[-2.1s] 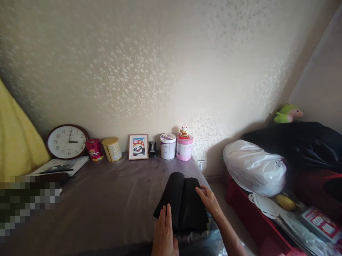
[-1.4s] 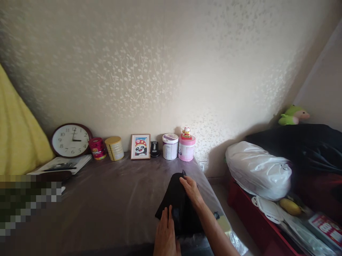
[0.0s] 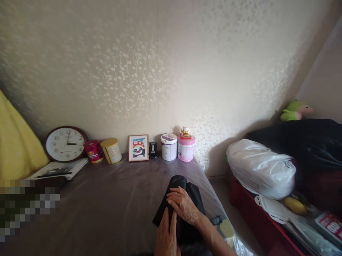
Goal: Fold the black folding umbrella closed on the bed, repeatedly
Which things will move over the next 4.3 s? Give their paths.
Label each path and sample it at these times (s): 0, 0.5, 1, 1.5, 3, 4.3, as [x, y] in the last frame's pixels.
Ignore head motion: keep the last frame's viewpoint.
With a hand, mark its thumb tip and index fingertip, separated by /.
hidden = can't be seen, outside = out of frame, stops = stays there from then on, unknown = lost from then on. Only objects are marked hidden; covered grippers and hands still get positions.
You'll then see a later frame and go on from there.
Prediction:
left hand: [169, 247]/[173, 212] [169, 250]/[170, 211] [171, 246]/[169, 210] [169, 243]/[167, 208] [170, 247]/[167, 220] [167, 250]/[170, 211]
right hand: [170, 201]/[165, 203] [175, 178]/[171, 178] [196, 184]/[193, 181] [197, 186]/[196, 192] [174, 182]/[172, 185] [178, 182]/[174, 179]

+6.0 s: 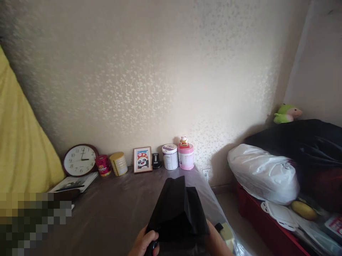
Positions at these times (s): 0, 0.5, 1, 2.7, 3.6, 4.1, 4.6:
black folding umbrella: [177, 211] [177, 211] [182, 217] [178, 220] [179, 215] [182, 217] [182, 216]
left hand: [158, 231]/[158, 235] [168, 236]/[166, 219] [171, 250]/[163, 223] [171, 250]/[168, 224] unknown

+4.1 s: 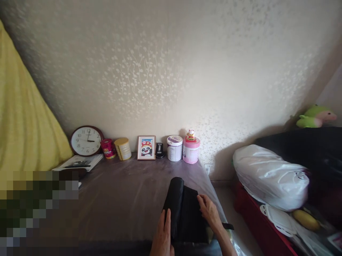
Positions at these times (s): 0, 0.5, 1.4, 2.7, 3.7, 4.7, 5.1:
left hand: [166, 249]/[169, 211] [166, 250]/[169, 211] [165, 252]/[168, 213] [167, 245]/[167, 213] [164, 246]/[165, 210] [166, 253]/[165, 213] [165, 249]/[165, 217]
right hand: [200, 196]/[198, 197] [198, 196]/[198, 198] [173, 186]/[174, 184] [166, 202]/[162, 206] [198, 188]/[195, 190] [176, 184]/[176, 183] [169, 188]/[170, 185]

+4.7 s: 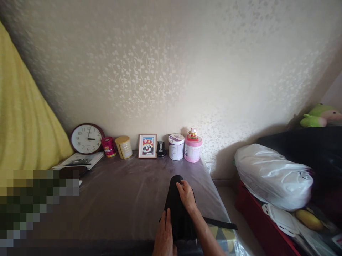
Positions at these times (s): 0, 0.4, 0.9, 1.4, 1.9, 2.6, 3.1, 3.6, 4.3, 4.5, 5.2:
left hand: [169, 252]/[167, 212] [167, 248]/[167, 216] [167, 235]/[162, 215] [170, 241]/[169, 211] [168, 245]/[168, 211] [168, 245]/[168, 210] [168, 244]/[168, 209] [166, 241]/[164, 210] [163, 237]/[162, 218] [162, 236]/[157, 217] [164, 238]/[164, 210]
right hand: [178, 183]/[178, 182] [172, 187]/[172, 184] [167, 193]/[165, 197] [167, 200]/[164, 202] [169, 187]/[165, 191] [197, 187]/[194, 188] [189, 193]/[189, 191] [175, 188]/[176, 185] [165, 190]/[164, 196] [165, 192]/[163, 198] [163, 199]/[159, 202]

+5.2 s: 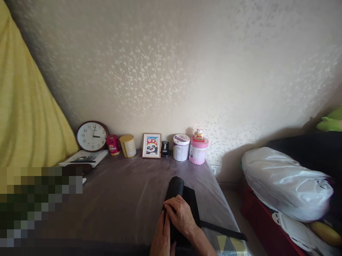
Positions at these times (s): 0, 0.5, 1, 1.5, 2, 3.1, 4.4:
left hand: [168, 243]/[168, 214] [167, 246]/[167, 213] [167, 245]/[167, 211] [166, 245]/[166, 212] [166, 246]/[165, 212] [164, 239]/[161, 209] [165, 246]/[164, 212]
right hand: [168, 203]/[163, 206] [169, 190]/[164, 193] [189, 183]/[188, 180] [193, 201]/[193, 197] [188, 196]/[187, 193] [167, 198]/[163, 197] [174, 177]/[172, 176]

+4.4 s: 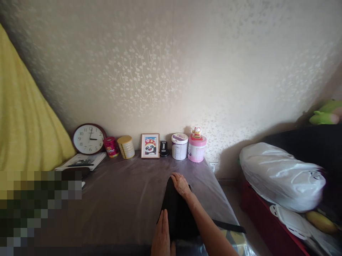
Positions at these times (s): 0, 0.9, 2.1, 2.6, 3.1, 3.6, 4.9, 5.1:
black folding umbrella: [176, 208] [175, 207] [172, 208] [173, 207] [173, 209] [174, 207] [169, 205] [169, 205]
left hand: [168, 244]/[165, 211] [168, 240]/[164, 212] [165, 236]/[156, 209] [164, 236]/[160, 213] [164, 239]/[160, 214] [165, 237]/[160, 212] [165, 234]/[159, 212] [164, 233]/[158, 213]
right hand: [174, 176]/[171, 175] [184, 203]/[185, 195] [164, 202]/[160, 198] [164, 202]/[159, 199] [164, 187]/[160, 189] [179, 178]/[178, 175] [168, 204]/[166, 198] [166, 208]/[163, 206]

